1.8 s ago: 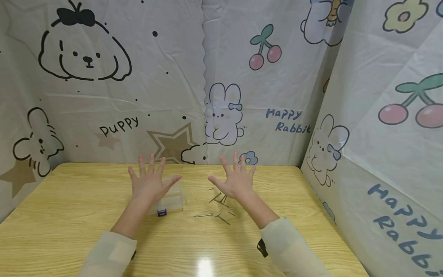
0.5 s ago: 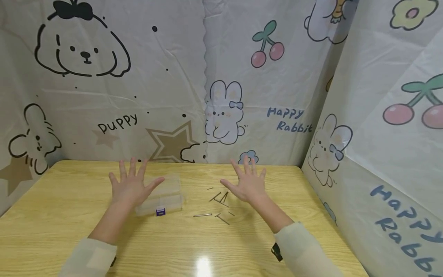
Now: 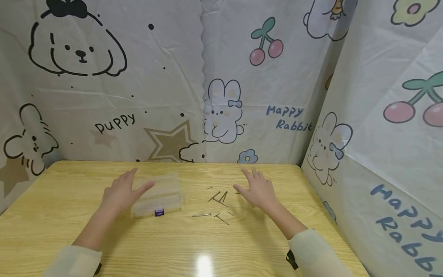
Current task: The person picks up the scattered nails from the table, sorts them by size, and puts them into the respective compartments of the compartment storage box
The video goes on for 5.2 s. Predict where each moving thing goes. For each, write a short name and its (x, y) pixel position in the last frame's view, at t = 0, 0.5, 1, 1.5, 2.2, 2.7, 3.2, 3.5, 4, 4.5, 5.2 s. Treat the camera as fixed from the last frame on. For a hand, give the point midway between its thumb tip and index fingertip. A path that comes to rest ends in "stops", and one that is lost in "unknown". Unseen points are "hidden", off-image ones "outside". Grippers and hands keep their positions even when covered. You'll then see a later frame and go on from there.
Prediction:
long metal nail: hidden (247, 197) (247, 198) (244, 199) (230, 196) (216, 196) (196, 197) (185, 200) (164, 202) (151, 206) (145, 207)
left hand: (146, 174) (140, 190) (141, 199) (142, 199) stops
right hand: (238, 175) (247, 191) (249, 201) (248, 200) (232, 196) (220, 197) (204, 198) (192, 199) (174, 201) (160, 204) (155, 205)

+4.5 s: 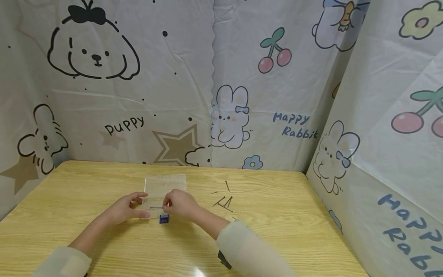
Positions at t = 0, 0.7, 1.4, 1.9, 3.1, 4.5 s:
right hand: (167, 206) (161, 207) (158, 207) (168, 200) (207, 204) (214, 218)

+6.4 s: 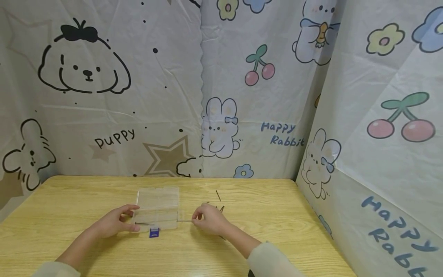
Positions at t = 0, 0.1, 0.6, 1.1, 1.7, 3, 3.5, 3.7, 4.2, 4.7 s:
long metal nail: (185, 221) (183, 220) (176, 220) (172, 219) (163, 219) (143, 220) (142, 221) stops
right hand: (194, 219) (192, 218) (186, 218) (181, 217) (173, 218) (155, 219) (153, 221) stops

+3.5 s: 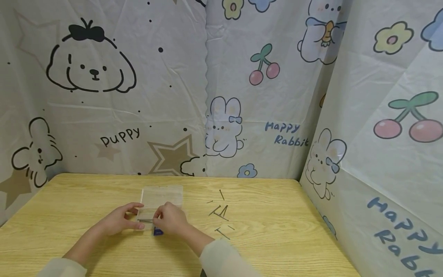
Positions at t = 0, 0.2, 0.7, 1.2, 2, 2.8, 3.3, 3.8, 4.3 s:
right hand: (158, 219) (157, 219) (156, 218) (156, 216) (174, 206) (201, 201) (215, 201) (219, 204) (219, 207)

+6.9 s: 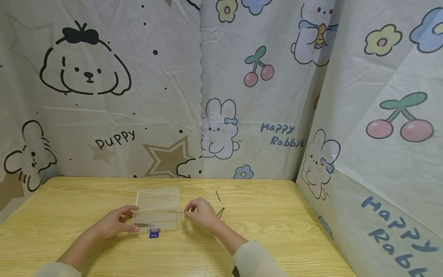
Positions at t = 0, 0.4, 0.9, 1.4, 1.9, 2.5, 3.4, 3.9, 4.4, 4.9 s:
long metal nail: (176, 212) (168, 214) (157, 216) (149, 217) (144, 219) (143, 221) stops
right hand: (186, 211) (178, 212) (169, 214) (160, 217) (156, 218) stops

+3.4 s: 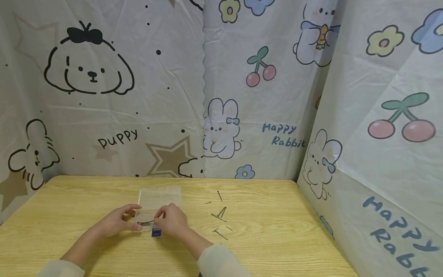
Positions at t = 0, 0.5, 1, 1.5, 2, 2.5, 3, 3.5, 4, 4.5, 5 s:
right hand: (158, 218) (159, 217) (158, 217) (158, 219) (157, 219) (156, 218) (159, 213) (175, 209) (195, 208) (212, 209) (224, 214)

